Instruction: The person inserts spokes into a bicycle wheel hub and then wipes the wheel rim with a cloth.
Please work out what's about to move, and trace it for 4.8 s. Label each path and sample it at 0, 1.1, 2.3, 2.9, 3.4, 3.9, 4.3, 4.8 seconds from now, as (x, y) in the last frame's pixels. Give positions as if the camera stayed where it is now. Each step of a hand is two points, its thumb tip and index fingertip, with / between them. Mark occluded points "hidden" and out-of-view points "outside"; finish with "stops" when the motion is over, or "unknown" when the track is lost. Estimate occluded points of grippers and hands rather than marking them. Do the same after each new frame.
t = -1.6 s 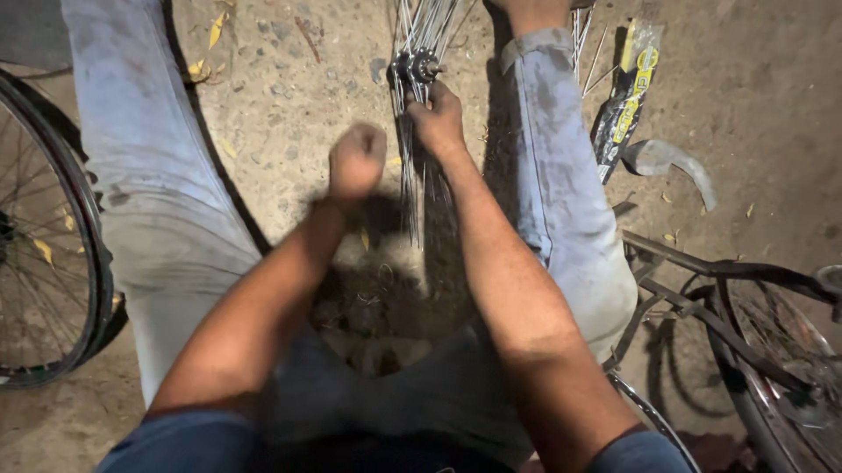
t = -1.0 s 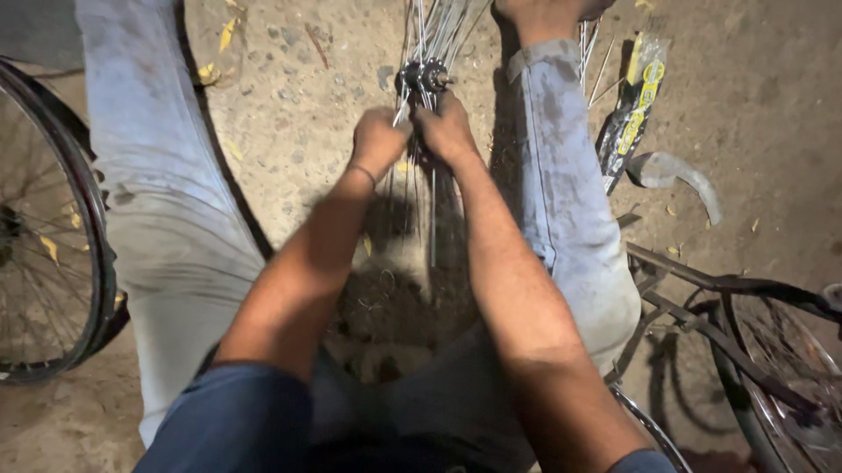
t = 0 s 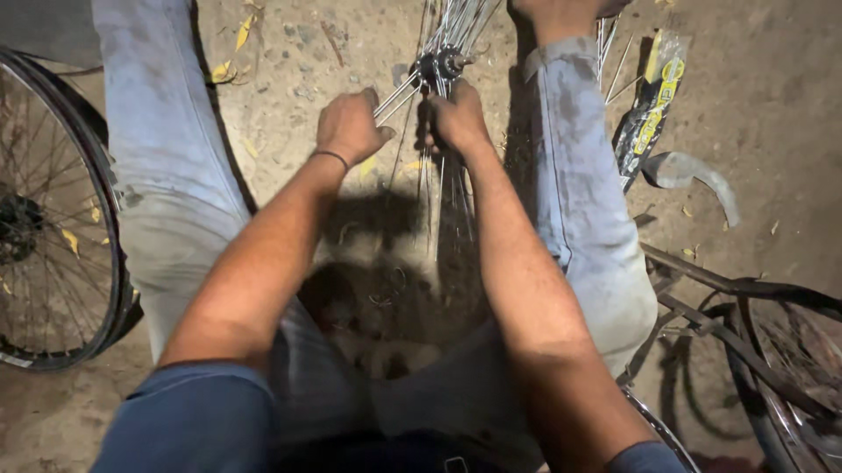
bicycle hub with spokes: (439, 66) (451, 73) (418, 65) (410, 86) (416, 71) (407, 79) stops
bunch of loose spokes: (608, 53) (608, 53) (608, 53) (608, 53) (608, 53) (608, 53) (592, 117) (638, 163)
yellow and black spoke packet: (651, 108) (651, 108) (651, 108) (651, 108) (651, 108) (651, 108) (651, 108) (663, 183)
left hand: (382, 130)/(368, 111) (356, 14)/(346, 12) (401, 133)/(398, 120) (379, 161)/(376, 151) (378, 165)/(375, 169) (398, 161)/(392, 154) (393, 169)/(389, 159) (393, 171)/(388, 163)
right hand: (428, 94)/(433, 94) (440, 100)/(447, 98) (432, 164)/(432, 173) (473, 199)/(482, 198) (531, 123)/(535, 119) (577, 101)/(580, 90) (555, 180)/(554, 133) (562, 182)/(583, 141)

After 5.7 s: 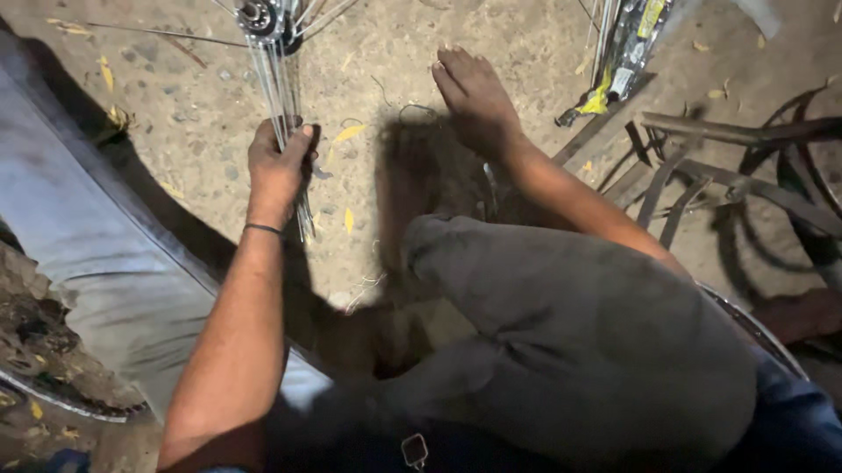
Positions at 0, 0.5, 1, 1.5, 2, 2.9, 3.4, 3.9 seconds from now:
bicycle hub with spokes: (264, 18) (268, 27) (259, 33) (260, 39) (244, 16) (264, 21) (256, 23) (269, 21)
small dark wire loop: (417, 121) (414, 130) (447, 113) (483, 94) (521, 74) stops
left hand: (306, 127)/(300, 127) (307, 131)/(305, 133) (303, 135)/(302, 136) (305, 137)/(304, 133) (303, 140)/(300, 135) (306, 139)/(305, 134) (306, 138)/(308, 134) (320, 145)/(309, 133)
right hand: (446, 98)/(435, 65) (430, 121)/(438, 112) (522, 91)/(520, 95) (489, 99)/(467, 85) (489, 67)/(449, 61) (524, 51)/(477, 42) (541, 60)/(502, 55) (540, 54)/(515, 49)

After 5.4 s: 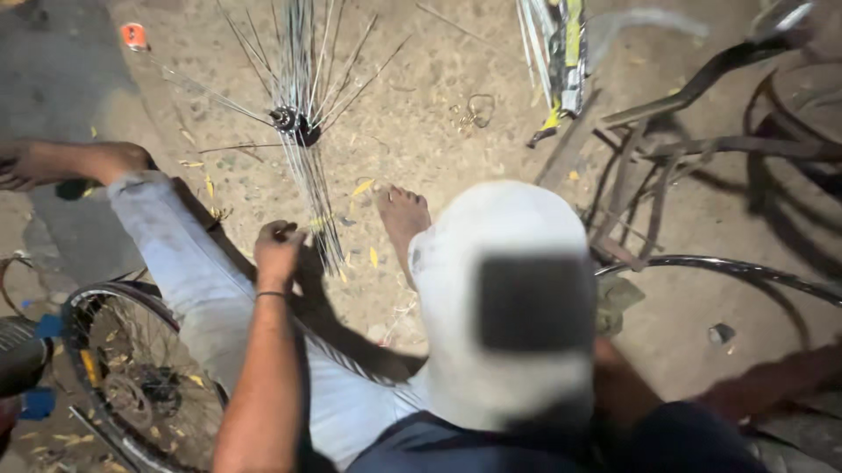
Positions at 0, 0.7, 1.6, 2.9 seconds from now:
chrome wheel rim: (724, 267) (724, 267) (771, 368) (777, 345)
left hand: (298, 228)/(285, 221) (270, 261)/(253, 247) (278, 244)/(273, 238) (287, 233)/(289, 232)
right hand: (466, 305)/(458, 292) (559, 311)/(557, 283) (618, 438)/(633, 438) (657, 382)/(665, 361)

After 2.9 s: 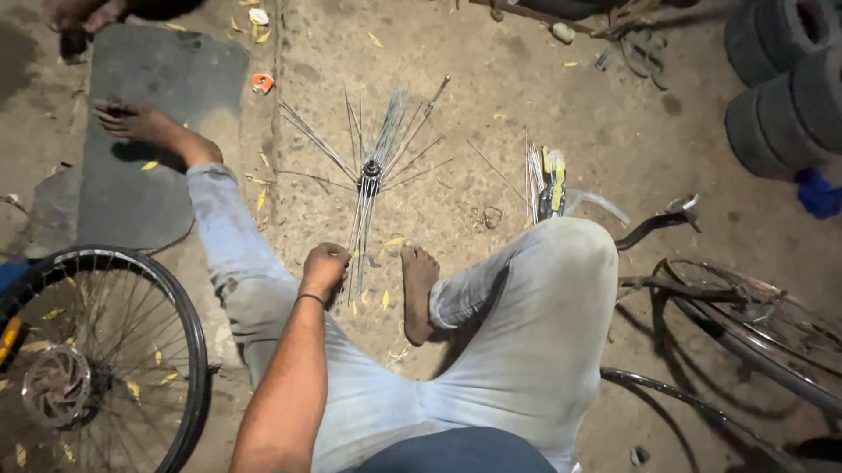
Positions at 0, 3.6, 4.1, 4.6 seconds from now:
olive green cloth: (584, 369) (584, 369) (542, 357) (653, 362)
right hand: (622, 443)/(625, 433) (363, 351)/(364, 302) (507, 343)/(535, 336) (559, 335)/(570, 316)

